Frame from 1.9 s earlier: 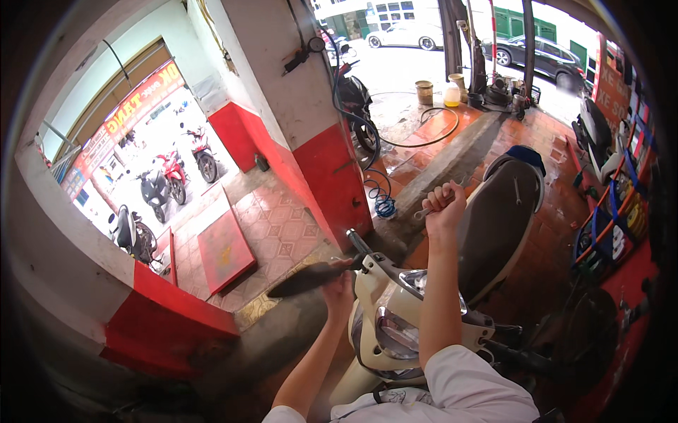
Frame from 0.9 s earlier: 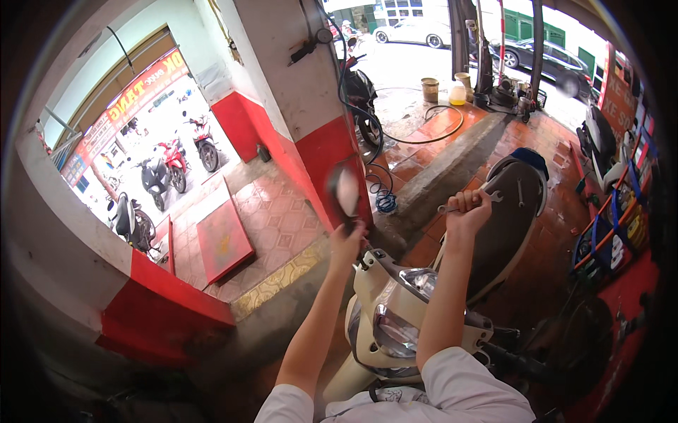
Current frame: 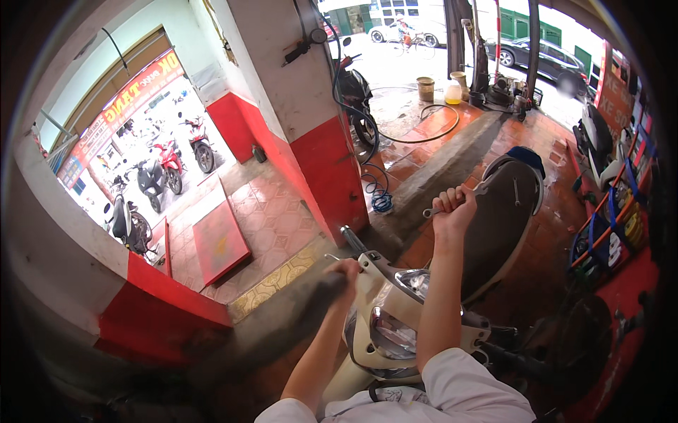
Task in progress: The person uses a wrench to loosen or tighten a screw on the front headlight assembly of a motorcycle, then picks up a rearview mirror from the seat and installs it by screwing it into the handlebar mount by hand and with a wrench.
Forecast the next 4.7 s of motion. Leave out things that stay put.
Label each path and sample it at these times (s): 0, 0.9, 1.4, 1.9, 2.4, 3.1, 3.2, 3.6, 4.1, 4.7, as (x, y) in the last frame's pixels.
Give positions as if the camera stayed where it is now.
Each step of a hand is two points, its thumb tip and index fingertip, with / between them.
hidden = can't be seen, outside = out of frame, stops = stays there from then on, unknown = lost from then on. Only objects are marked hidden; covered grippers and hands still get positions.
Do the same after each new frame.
black rearview mirror: (323, 296) (327, 204) (323, 205) (317, 209) stops
silver combination wrench: (456, 201) (391, 247) (382, 251) (371, 273) (387, 251) (381, 256) (381, 250) (384, 253) (382, 261) (372, 250)
left hand: (360, 261)/(354, 275) (353, 219)/(346, 233) (350, 219)/(343, 234) stops
right hand: (464, 183)/(462, 199) (391, 249)/(390, 245) (376, 258)/(376, 254) (374, 298)/(370, 290) (389, 256)/(384, 251) (377, 264)/(376, 256) (379, 258)/(376, 252) (385, 258)/(382, 252) (380, 267)/(379, 262) (370, 257)/(371, 251)

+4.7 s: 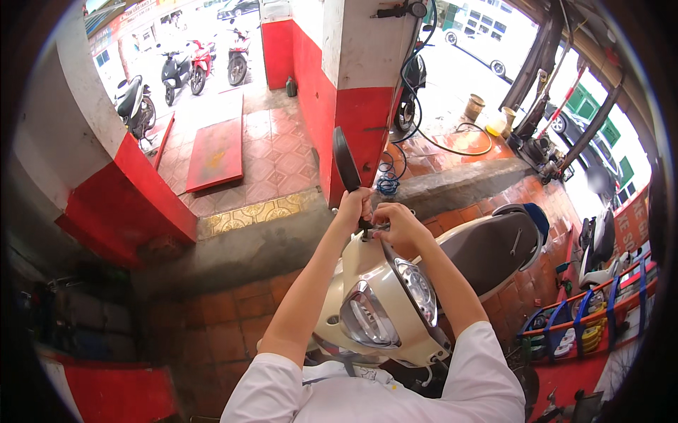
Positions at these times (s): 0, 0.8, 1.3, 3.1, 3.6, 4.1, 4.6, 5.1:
silver combination wrench: (381, 226) (384, 231) (378, 223) (380, 210) (382, 207) (378, 207) stops
left hand: (372, 188)/(360, 199) (374, 188)/(362, 199) (371, 191)/(361, 200) (368, 190)/(360, 198) (356, 196)/(359, 199) stops
right hand: (377, 232)/(380, 227) (378, 232)/(389, 232) (374, 224)/(379, 223) (380, 194)/(384, 197) (378, 194)/(382, 197) (373, 196)/(382, 195) stops

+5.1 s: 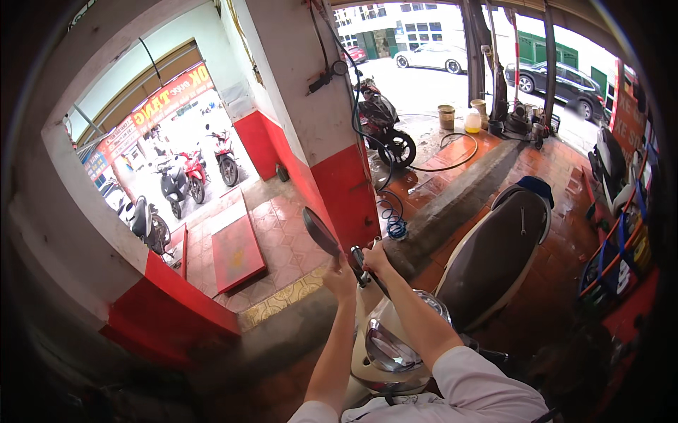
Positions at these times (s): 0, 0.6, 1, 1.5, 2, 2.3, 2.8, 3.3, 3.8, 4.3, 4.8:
black rearview mirror: (322, 233) (325, 233) (323, 233) (323, 233) (323, 233) (323, 234) (330, 235) (328, 233) (315, 239) (182, 321) (182, 321)
left hand: (341, 255)/(344, 255) (349, 261)/(353, 265) (352, 262)/(355, 263) (356, 263)/(349, 270) (357, 264)/(349, 271) (358, 267)/(353, 274) (362, 263)/(356, 268) (359, 263)/(358, 267) (347, 266)/(342, 266) outside/(373, 420) (251, 416)/(321, 317)

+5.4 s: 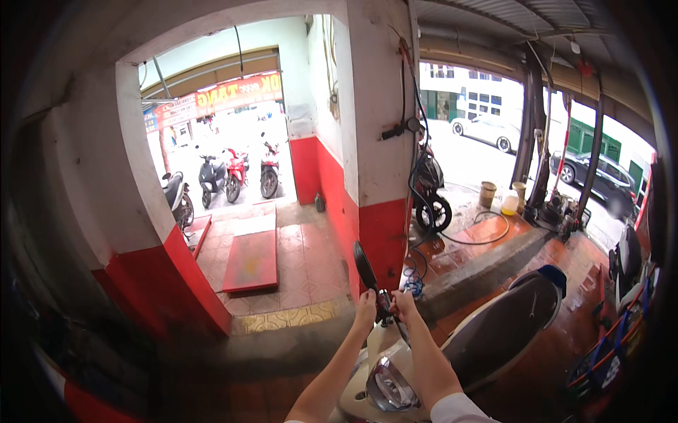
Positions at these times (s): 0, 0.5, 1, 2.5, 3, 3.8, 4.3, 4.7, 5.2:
silver combination wrench: (395, 302) (400, 301) (401, 299) (400, 297) (402, 298) (417, 292) (415, 282) stops
left hand: (371, 289)/(377, 293) (377, 290)/(383, 298) (381, 289)/(387, 298) (379, 287)/(385, 296) (380, 289)/(386, 298) (374, 296)/(379, 302) (375, 310)/(372, 308) (383, 313)/(380, 310) (385, 323)/(382, 317)
right hand: (393, 291)/(397, 293) (405, 287)/(401, 289) (407, 287)/(407, 291) (391, 292)/(402, 289) (392, 295)/(404, 290) (407, 286)/(415, 283) (405, 283)/(412, 280) stops

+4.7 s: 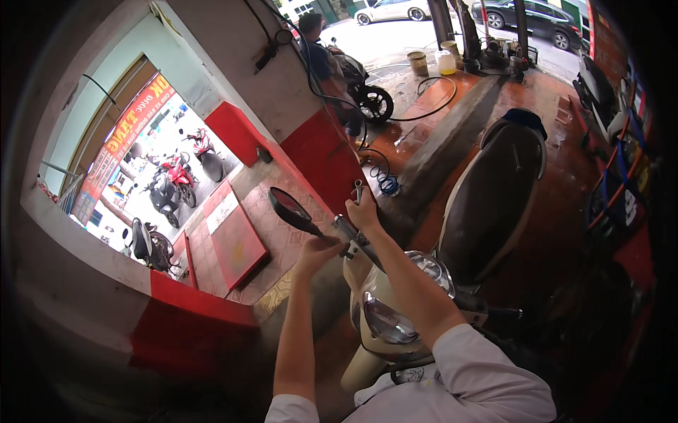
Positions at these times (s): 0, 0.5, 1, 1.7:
black rearview mirror: (293, 211) (297, 211) (297, 228) (297, 228)
silver combination wrench: (358, 194) (358, 194) (392, 317) (496, 372)
left hand: (341, 247)/(339, 243) (352, 253)/(348, 247) (382, 280)/(375, 271) (491, 332)/(495, 325)
right hand: (350, 201)/(355, 195) (348, 201)/(354, 193) (394, 329)/(394, 325) (483, 376)/(483, 379)

